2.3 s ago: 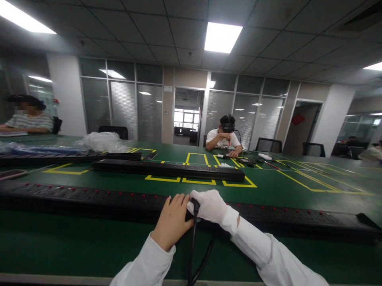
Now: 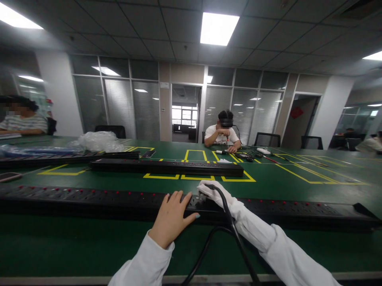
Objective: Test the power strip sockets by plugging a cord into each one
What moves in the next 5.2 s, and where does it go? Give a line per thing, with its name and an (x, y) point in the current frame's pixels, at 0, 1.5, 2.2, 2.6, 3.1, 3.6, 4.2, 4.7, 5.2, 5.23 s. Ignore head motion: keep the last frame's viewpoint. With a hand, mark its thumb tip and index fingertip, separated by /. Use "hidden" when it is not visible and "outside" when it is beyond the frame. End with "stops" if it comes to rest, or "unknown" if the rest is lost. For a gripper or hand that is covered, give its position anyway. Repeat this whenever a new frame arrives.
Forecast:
black power cord with plug: (210, 191) (205, 199) (207, 207) (207, 211) (207, 215) (207, 211) (207, 215) (208, 208) stops
left hand: (197, 213)/(192, 194) (195, 212)/(192, 193) (206, 214)/(202, 195) (199, 214)/(201, 193) (198, 212)/(201, 195) (200, 213)/(202, 196) stops
right hand: (200, 185)/(201, 193) (199, 193)/(203, 195) (202, 199)/(204, 197) (200, 206)/(203, 208) (198, 214)/(208, 215) (195, 208)/(209, 212) (195, 212)/(207, 216) (196, 203)/(208, 208) (196, 203)/(206, 207) (196, 202)/(205, 207)

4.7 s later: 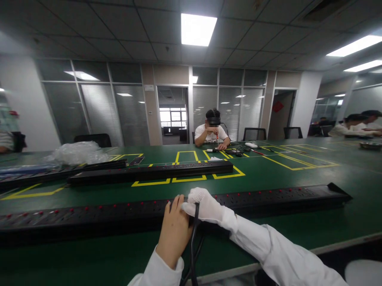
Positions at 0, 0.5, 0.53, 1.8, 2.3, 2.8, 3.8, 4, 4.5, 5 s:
black power cord with plug: (197, 208) (196, 208) (197, 208) (197, 200) stops
right hand: (185, 205)/(197, 208) (185, 205)/(195, 208) (185, 205)/(194, 208) (189, 198)/(197, 195) (189, 198)/(197, 195) (189, 197)/(197, 195) (189, 196)/(196, 195) (190, 195)/(195, 195) (189, 197)/(196, 196) (190, 198)/(196, 195)

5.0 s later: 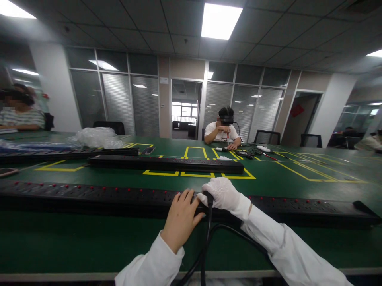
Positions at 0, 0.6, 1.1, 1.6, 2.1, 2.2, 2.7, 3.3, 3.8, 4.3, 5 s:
black power cord with plug: (209, 199) (211, 194) (210, 199) (232, 183) (229, 190) (225, 193) (221, 198) (221, 204) (222, 204) (201, 202) (194, 203)
long black power strip with red lights: (180, 204) (180, 204) (180, 204) (180, 204) (180, 204) (180, 204) (180, 204) (180, 204) (181, 206) (164, 206) (151, 205)
left hand: (201, 211)/(202, 196) (201, 210)/(203, 195) (200, 212)/(202, 197) (202, 211)/(204, 193) (202, 211)/(204, 194) (202, 211)/(204, 194) (202, 211)/(204, 194) (206, 217)/(205, 193) (219, 217)/(207, 197) (197, 215)/(190, 197) (190, 216)/(185, 196)
right hand: (201, 194)/(207, 192) (203, 190)/(205, 190) (203, 195)/(205, 191) (217, 177)/(216, 183) (219, 189)/(220, 189) (216, 192)/(219, 190) (214, 196)/(217, 193) (217, 201)/(219, 195) (217, 201)/(219, 196) (193, 201)/(199, 193) (190, 194)/(196, 194)

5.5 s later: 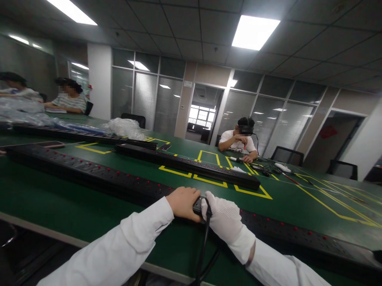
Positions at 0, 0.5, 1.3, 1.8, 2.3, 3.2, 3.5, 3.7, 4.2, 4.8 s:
black power cord with plug: (208, 211) (207, 211) (208, 208) (209, 204) (209, 206) (210, 207) (211, 201) (211, 204) stops
left hand: (202, 222)/(199, 199) (201, 223)/(202, 200) (207, 220)/(205, 202) (212, 222)/(205, 203) stops

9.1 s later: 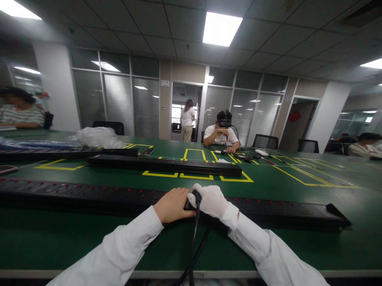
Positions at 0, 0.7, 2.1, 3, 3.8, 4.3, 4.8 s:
black power cord with plug: (198, 199) (197, 199) (199, 197) (223, 186) (214, 192) (206, 196) (208, 199)
right hand: (192, 193)/(196, 191) (192, 194)/(197, 192) (191, 193)/(196, 191) (212, 180)/(211, 187) (206, 188)/(207, 190) (200, 192)/(205, 191) (201, 194)/(205, 193)

